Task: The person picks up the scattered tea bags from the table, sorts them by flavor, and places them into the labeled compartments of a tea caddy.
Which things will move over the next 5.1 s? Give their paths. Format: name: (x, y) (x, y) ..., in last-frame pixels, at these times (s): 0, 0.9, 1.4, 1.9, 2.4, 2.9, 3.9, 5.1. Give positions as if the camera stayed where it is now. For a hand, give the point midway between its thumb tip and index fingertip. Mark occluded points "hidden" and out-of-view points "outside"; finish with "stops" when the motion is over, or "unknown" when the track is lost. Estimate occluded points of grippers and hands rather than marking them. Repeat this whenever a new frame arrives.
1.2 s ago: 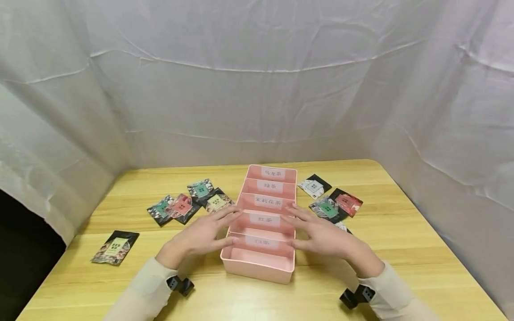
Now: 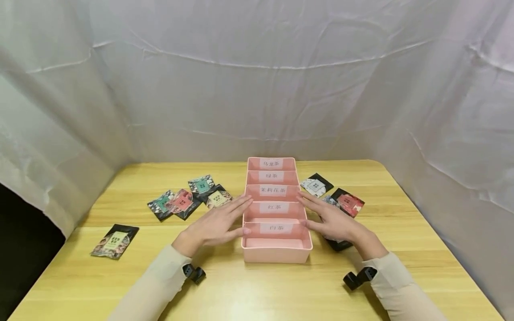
green and black tea bag: (331, 202) (331, 202) (331, 202) (331, 202) (328, 209) (326, 210) (334, 208) (307, 177)
right hand: (301, 209) (306, 213) (327, 219) (336, 210) (333, 203) (326, 206) (334, 196) (312, 166)

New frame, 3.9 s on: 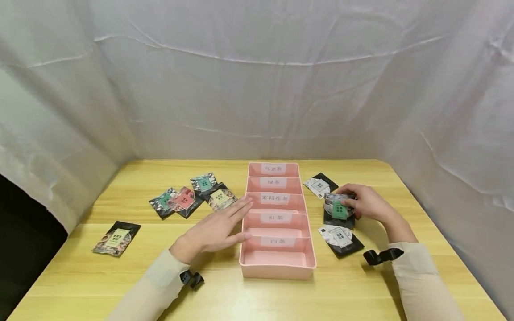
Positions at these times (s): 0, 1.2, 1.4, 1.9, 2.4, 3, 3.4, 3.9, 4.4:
green and black tea bag: (339, 211) (311, 179) (301, 175) (283, 180) (277, 186) stops
right hand: (339, 197) (317, 167) (306, 163) (287, 168) (281, 178) (296, 172) (313, 170) (314, 182) (316, 189)

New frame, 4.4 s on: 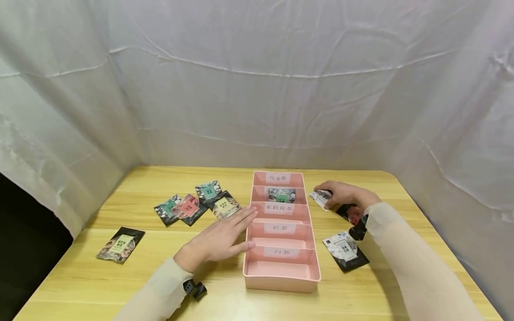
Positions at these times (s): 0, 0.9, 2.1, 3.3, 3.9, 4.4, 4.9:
white and black tea bag: (323, 198) (331, 209) (330, 195) (298, 248) (280, 268) (286, 265) (286, 263)
right hand: (320, 199) (329, 200) (330, 182) (299, 233) (283, 258) (294, 253) (327, 229)

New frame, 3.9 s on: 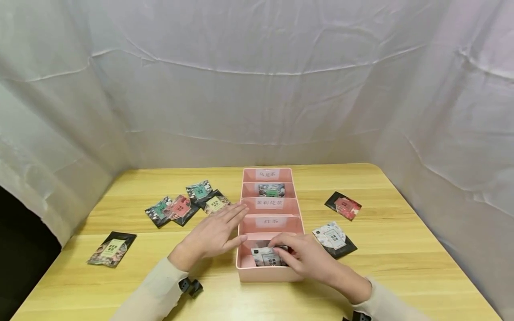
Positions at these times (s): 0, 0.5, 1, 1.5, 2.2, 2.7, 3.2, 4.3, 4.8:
white and black tea bag: (334, 239) (334, 239) (334, 239) (334, 239) (335, 239) (332, 227) (327, 214) (294, 231) (287, 246)
right hand: (273, 249) (284, 244) (315, 219) (334, 221) (332, 230) (336, 217) (334, 204) (302, 221) (292, 234)

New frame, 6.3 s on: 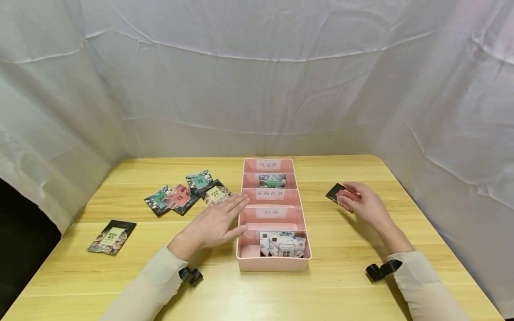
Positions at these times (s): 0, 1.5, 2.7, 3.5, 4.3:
red and black tea bag: (341, 195) (344, 199) (328, 188) (299, 182) (278, 205)
right hand: (344, 190) (353, 196) (341, 179) (306, 167) (276, 188)

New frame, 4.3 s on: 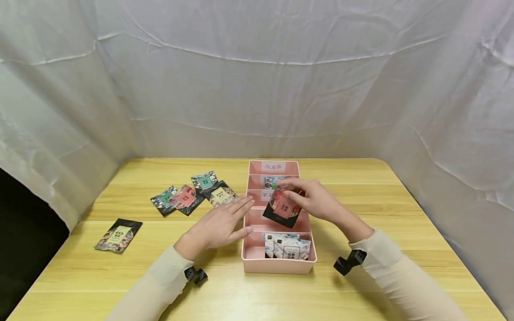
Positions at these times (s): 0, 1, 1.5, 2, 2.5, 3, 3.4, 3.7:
red and black tea bag: (284, 207) (273, 221) stops
right hand: (282, 190) (284, 203) (293, 207) (298, 216) stops

